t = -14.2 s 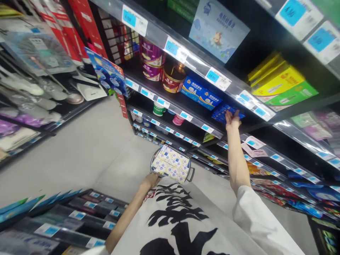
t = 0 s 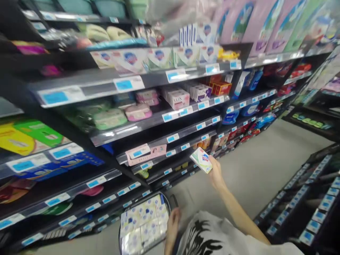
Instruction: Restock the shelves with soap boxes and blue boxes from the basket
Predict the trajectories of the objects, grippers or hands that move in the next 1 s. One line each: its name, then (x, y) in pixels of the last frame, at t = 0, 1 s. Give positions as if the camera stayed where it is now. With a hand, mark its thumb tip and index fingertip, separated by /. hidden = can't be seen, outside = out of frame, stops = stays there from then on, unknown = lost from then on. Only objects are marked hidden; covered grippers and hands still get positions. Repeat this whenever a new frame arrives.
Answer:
white and green soap box: (201, 160) (204, 196)
left hand: (184, 205)/(184, 206) (203, 208)/(204, 199)
right hand: (208, 156)/(203, 158) (211, 193)/(205, 190)

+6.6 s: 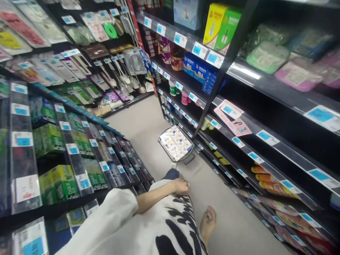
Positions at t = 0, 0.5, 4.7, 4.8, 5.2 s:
left hand: (185, 194)/(186, 194) (181, 179)/(183, 178) unknown

